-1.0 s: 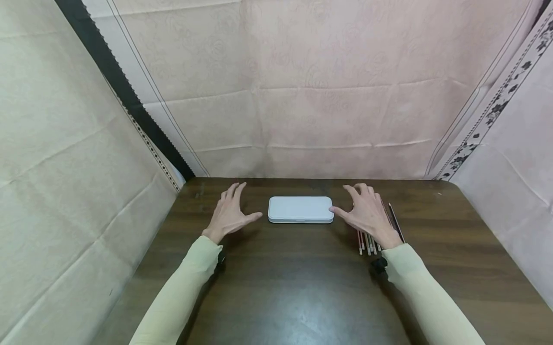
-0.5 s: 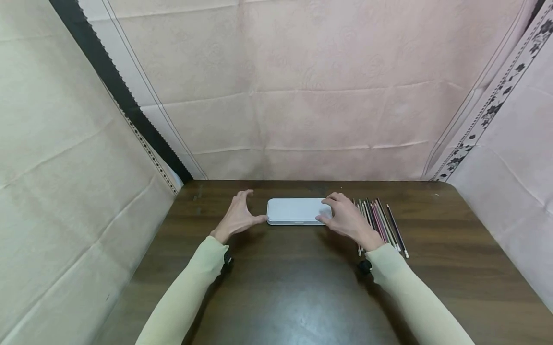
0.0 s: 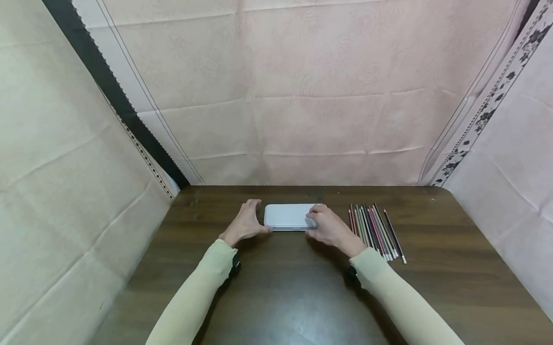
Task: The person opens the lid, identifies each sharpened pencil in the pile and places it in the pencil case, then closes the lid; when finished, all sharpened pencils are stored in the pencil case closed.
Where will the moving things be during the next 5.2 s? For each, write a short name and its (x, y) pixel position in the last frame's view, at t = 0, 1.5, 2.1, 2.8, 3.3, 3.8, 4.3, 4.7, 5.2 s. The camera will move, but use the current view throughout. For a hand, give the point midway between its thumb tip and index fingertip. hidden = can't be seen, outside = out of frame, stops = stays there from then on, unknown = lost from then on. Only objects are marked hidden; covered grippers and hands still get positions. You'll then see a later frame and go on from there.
white hinged pencil case: (296, 218) (296, 216) (297, 216) (297, 216) (296, 215) (296, 216) (296, 212) (296, 209) (296, 206)
right hand: (305, 225) (299, 229) (299, 228) (298, 226) (301, 219) (312, 203) (319, 189) (320, 184) (320, 183)

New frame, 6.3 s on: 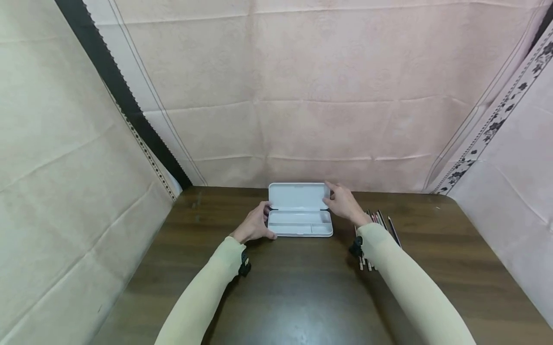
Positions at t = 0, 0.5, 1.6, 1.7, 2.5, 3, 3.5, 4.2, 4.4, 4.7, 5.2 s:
dark blue pencil: (395, 233) (395, 233) (395, 233) (395, 233) (395, 233) (408, 243) (407, 242) (401, 230) (388, 224) (371, 219) (340, 213)
right hand: (322, 190) (333, 189) (382, 224) (389, 230) (401, 246) (402, 249) (403, 249) (397, 237) (388, 233) (372, 227) (343, 218)

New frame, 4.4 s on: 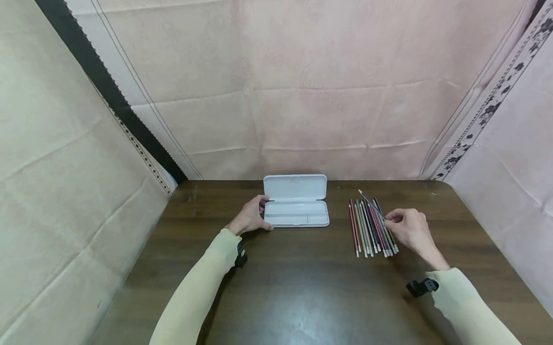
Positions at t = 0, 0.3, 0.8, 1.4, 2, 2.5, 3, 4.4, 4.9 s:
dark blue pencil: (378, 214) (362, 208) (331, 204) (303, 205) (298, 208) stops
right hand: (383, 222) (367, 217) (338, 209) (313, 207) (303, 209) (301, 211) (300, 210) (312, 203) (332, 205)

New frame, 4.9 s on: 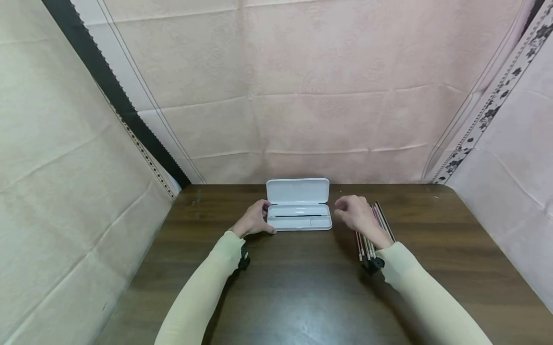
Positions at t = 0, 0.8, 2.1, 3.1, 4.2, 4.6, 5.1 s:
mint green pencil: hidden hidden (383, 227) (382, 227) (375, 219) (360, 215) (337, 212)
right hand: (334, 208) (373, 221) (388, 241) (386, 240) (377, 229) (364, 224) (342, 218)

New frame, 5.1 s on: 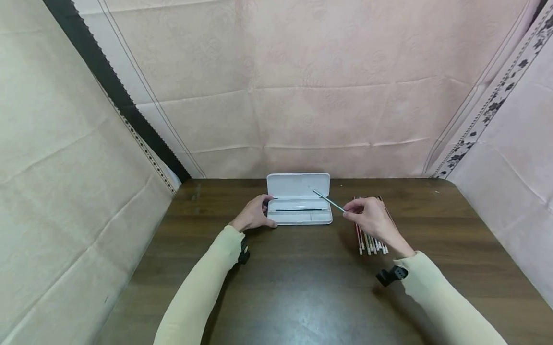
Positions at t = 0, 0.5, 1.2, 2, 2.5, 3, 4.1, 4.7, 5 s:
mint green pencil: (338, 207) (310, 205) (300, 206) stops
right hand: (343, 213) (320, 209) (309, 208) (303, 206) (303, 206) (303, 206) (304, 207) (304, 204) (308, 201)

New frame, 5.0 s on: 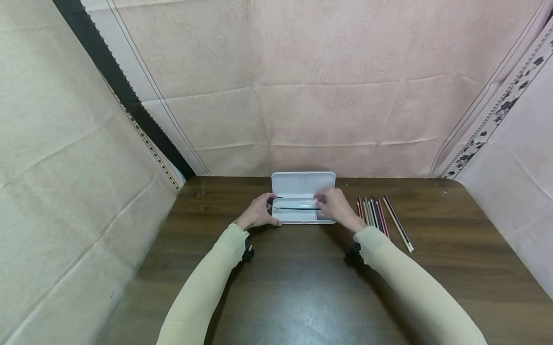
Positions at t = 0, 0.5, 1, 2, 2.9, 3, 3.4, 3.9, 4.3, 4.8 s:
pink pencil: (385, 223) (385, 223) (385, 223) (385, 223) (388, 221) (388, 221) (389, 223) (391, 224) (391, 222) (375, 216)
right hand: (313, 201) (329, 204) (353, 216) (383, 232) (387, 235) (387, 235) (387, 235) (389, 236) (387, 229) (373, 219)

